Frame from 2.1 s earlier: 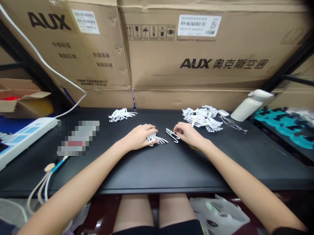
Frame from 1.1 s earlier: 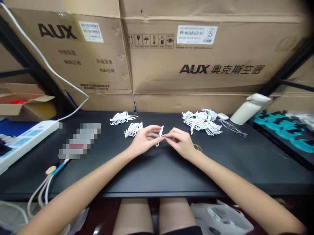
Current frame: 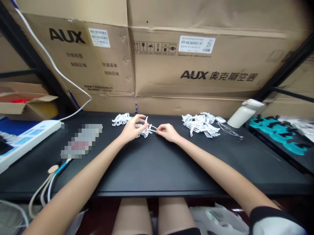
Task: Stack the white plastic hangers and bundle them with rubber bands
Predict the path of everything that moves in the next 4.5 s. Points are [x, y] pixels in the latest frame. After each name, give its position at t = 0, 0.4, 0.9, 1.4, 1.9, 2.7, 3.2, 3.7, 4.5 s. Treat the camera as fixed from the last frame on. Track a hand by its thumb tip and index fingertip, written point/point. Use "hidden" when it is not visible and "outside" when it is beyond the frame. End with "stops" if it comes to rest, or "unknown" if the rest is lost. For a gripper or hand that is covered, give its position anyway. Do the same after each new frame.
stack of white plastic hangers: [146, 122] [148, 123] [150, 126] [154, 127] [153, 128] [153, 130] [145, 121] [145, 121] [151, 130]
white plastic hanger: [151, 129] [154, 132] [164, 129] [160, 124] [156, 128] hidden hidden hidden hidden
white plastic hanger: hidden hidden hidden hidden hidden hidden [150, 132] [157, 134] [163, 123]
left hand: [149, 125]/[146, 118] [150, 126]/[149, 118] [152, 129]/[152, 120] [156, 132]/[154, 123] [155, 130]/[151, 127] [156, 132]/[151, 128] [146, 119]/[142, 120] [145, 118]/[142, 120] [154, 127]/[153, 119]
right hand: [156, 132]/[157, 134] [160, 134]/[160, 136] [170, 130]/[171, 132] [167, 126]/[167, 127] [163, 131]/[162, 131] [162, 131]/[162, 132] [165, 126]/[163, 128] [167, 134]/[164, 136] [173, 124]/[174, 120]

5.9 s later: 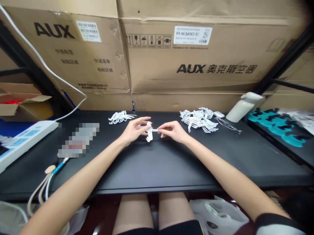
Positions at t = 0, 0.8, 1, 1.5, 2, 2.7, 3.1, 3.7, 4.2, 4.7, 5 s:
stack of white plastic hangers: [150, 131] [149, 133] [149, 133] [150, 130] [149, 129] [138, 126] [140, 128] [144, 129] [146, 129] stops
white plastic hanger: hidden hidden hidden hidden hidden [144, 129] [154, 129] [151, 124] [147, 126] hidden hidden
left hand: [152, 126]/[151, 119] [152, 127]/[153, 124] [153, 128]/[154, 125] [151, 122]/[156, 122] [147, 120]/[149, 122] [139, 118]/[139, 121] [141, 119]/[141, 123] [144, 120]/[146, 123] [145, 120]/[147, 122] [146, 119]/[148, 120] [149, 122]/[152, 121]
right hand: [158, 132]/[157, 132] [156, 134]/[154, 138] [156, 136]/[154, 138] [157, 133]/[152, 133] [153, 137]/[150, 132] [149, 130]/[148, 132] [165, 130]/[164, 133] [164, 125]/[161, 126] [160, 129]/[156, 130] [158, 132]/[154, 133] [154, 133]/[153, 135]

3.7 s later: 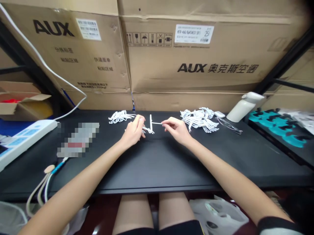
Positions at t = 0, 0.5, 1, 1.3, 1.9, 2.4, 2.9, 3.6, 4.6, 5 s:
stack of white plastic hangers: [145, 129] [146, 129] [146, 128] [148, 129] [149, 131] [148, 133] [148, 133] [150, 131] [139, 127] [146, 132]
white plastic hanger: hidden hidden hidden hidden hidden hidden hidden hidden [151, 129] [158, 127]
left hand: [144, 119]/[146, 122] [146, 119]/[147, 121] [146, 119]/[149, 120] [149, 121]/[152, 121] [152, 122]/[155, 121] [153, 124]/[156, 124] [154, 125]/[155, 124] [153, 124]/[155, 123] [137, 116]/[141, 118] [146, 123]/[149, 125]
right hand: [164, 124]/[162, 126] [160, 128]/[156, 129] [158, 132]/[155, 133] [154, 133]/[153, 134] [156, 132]/[155, 138] [156, 135]/[157, 140] [156, 135]/[156, 140] [155, 135]/[155, 140] [160, 130]/[159, 133] [165, 132]/[167, 133]

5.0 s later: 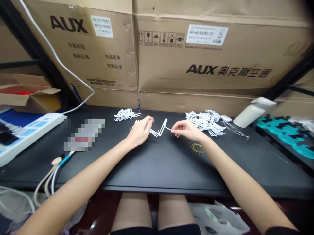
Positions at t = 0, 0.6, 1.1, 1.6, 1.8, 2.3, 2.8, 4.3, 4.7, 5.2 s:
stack of white plastic hangers: [151, 131] [153, 131] [153, 130] [154, 130] [154, 130] [157, 131] [157, 133] [156, 135] [157, 133] [158, 132]
white plastic hanger: [164, 127] [155, 130] hidden hidden hidden hidden hidden hidden hidden hidden
left hand: [152, 122]/[154, 124] [155, 121]/[157, 123] [155, 121]/[157, 122] [154, 121]/[157, 122] [154, 122]/[157, 122] [159, 125]/[162, 123] [160, 126]/[163, 122] [160, 124]/[162, 125] [162, 126]/[164, 129] [167, 134]/[160, 135]
right hand: [171, 133]/[172, 133] [162, 133]/[163, 134] [161, 133]/[162, 135] [161, 133]/[163, 135] [161, 133]/[162, 134] [160, 134]/[157, 139] [163, 135]/[161, 141] [161, 139]/[164, 145] [162, 137]/[165, 143] [162, 137]/[161, 141]

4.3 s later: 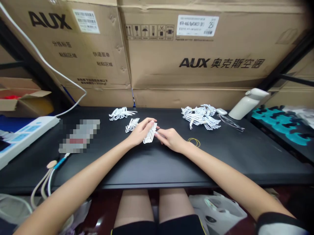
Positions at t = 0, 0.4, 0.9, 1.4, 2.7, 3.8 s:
stack of white plastic hangers: [151, 133] [152, 131] [153, 129] [128, 111] [143, 120] [142, 118]
white plastic hanger: hidden hidden hidden hidden [153, 128] [167, 120]
left hand: [154, 121]/[157, 123] [156, 123]/[159, 126] [161, 131]/[155, 132] [133, 104]/[133, 111] [149, 120]/[147, 123] [148, 117]/[144, 120]
right hand: [156, 136]/[159, 142] [157, 134]/[160, 140] [157, 135]/[157, 138] [150, 126]/[150, 127] [165, 130]/[161, 130] [176, 124]/[176, 124]

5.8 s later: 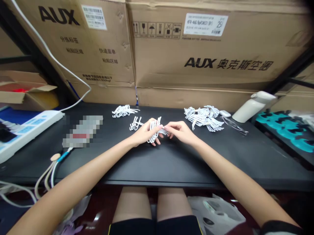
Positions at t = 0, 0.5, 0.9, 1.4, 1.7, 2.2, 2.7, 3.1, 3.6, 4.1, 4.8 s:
stack of white plastic hangers: [156, 129] [155, 129] [153, 131] [153, 131] [153, 131] [154, 130] [153, 131] [152, 132] [147, 142] stops
left hand: [163, 126]/[160, 127] [163, 127]/[159, 127] [163, 125]/[160, 125] [165, 129]/[161, 127] [164, 131]/[159, 127] [163, 139]/[162, 125] [163, 135]/[162, 127] [164, 131]/[161, 131] [156, 148]/[153, 147] [154, 151]/[156, 149] [155, 151]/[155, 149]
right hand: [164, 128]/[163, 132] [165, 128]/[164, 134] [163, 132]/[162, 138] [162, 135]/[160, 138] [161, 135]/[157, 136] [161, 132]/[159, 133] [161, 134]/[158, 135] [160, 136]/[157, 137] [164, 134]/[164, 131] [167, 128]/[166, 130] [161, 134]/[156, 126]

